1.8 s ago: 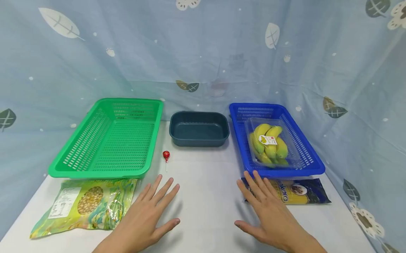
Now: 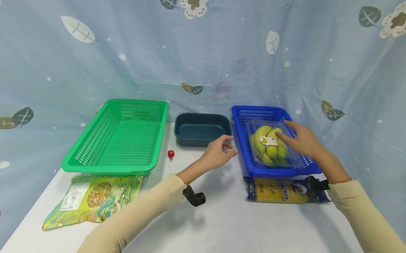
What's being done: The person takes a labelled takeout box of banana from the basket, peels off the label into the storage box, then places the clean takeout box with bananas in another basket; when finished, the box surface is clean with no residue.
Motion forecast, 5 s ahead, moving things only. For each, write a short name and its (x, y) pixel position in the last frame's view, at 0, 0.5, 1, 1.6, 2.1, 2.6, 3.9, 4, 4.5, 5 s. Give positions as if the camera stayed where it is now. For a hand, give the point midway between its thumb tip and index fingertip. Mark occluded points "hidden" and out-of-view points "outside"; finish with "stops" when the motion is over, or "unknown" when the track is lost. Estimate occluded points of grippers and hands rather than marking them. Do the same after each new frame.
clear plastic box of bananas: (271, 145) (271, 145) (271, 145) (268, 143) (269, 135) (273, 125) (250, 121) (249, 121) (243, 128) (239, 139)
white banana label sticker: (269, 141) (269, 141) (269, 141) (265, 139) (262, 133) (266, 122) (245, 111) (243, 111) (237, 118) (230, 126)
left hand: (235, 145) (242, 144) (243, 144) (243, 144) (243, 145) (243, 145) (233, 127) (230, 127) (218, 130) (205, 131)
right hand: (281, 127) (286, 127) (284, 130) (279, 135) (282, 123) (295, 112) (275, 115) (274, 116) (277, 116) (266, 123)

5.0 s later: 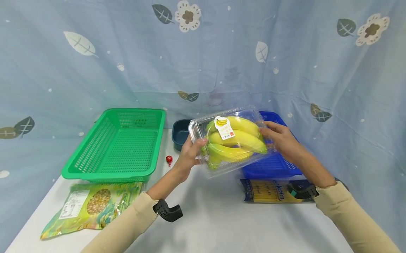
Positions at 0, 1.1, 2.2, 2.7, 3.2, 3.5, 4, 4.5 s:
clear plastic box of bananas: (233, 140) (209, 160) (197, 182) stops
white banana label sticker: (224, 128) (203, 146) (191, 170) stops
left hand: (201, 134) (178, 151) (169, 178) (169, 173) stops
right hand: (258, 125) (238, 156) (221, 181) (223, 172) (216, 168) (204, 166) (188, 161) (185, 162)

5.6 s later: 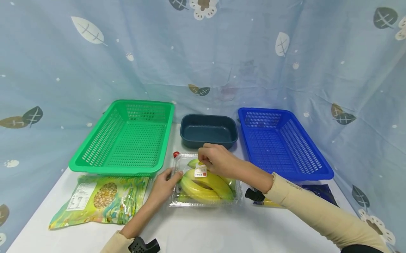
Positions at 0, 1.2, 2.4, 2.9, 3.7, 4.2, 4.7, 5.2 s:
white banana label sticker: (200, 169) (220, 168) (231, 146) (228, 137) (221, 130) (217, 130) (213, 131) (212, 132)
left hand: (177, 171) (168, 180) (166, 131) (176, 121) (185, 120) (185, 127) stops
right hand: (200, 163) (224, 167) (234, 144) (228, 132) (220, 124) (214, 126) (209, 128) (208, 128)

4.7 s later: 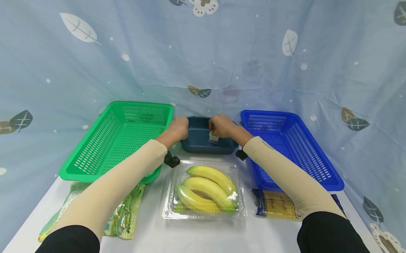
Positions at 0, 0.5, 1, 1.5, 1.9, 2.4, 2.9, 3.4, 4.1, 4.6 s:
left hand: (184, 133) (184, 134) (185, 134) (184, 131) (184, 122) (174, 134) (169, 150) (165, 174) (164, 196) (166, 193)
right hand: (210, 132) (209, 131) (214, 127) (218, 127) (221, 126) (225, 134) (233, 148) (236, 165) (233, 175) (234, 173)

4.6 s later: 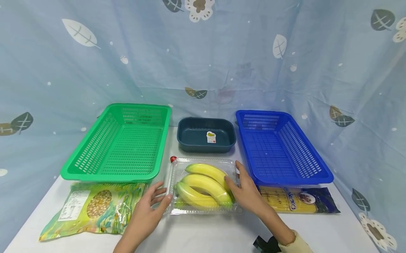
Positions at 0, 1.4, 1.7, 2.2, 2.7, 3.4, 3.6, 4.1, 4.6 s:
clear plastic box of bananas: (203, 186) (204, 192) (204, 194) (199, 193) (189, 184) (155, 149) (143, 141) (123, 123) (119, 122)
left hand: (166, 189) (170, 192) (168, 193) (158, 183) (149, 178) (116, 156) (105, 149) (80, 129) (87, 129)
right hand: (230, 169) (235, 175) (237, 174) (232, 166) (218, 151) (191, 126) (179, 116) (153, 97) (149, 101)

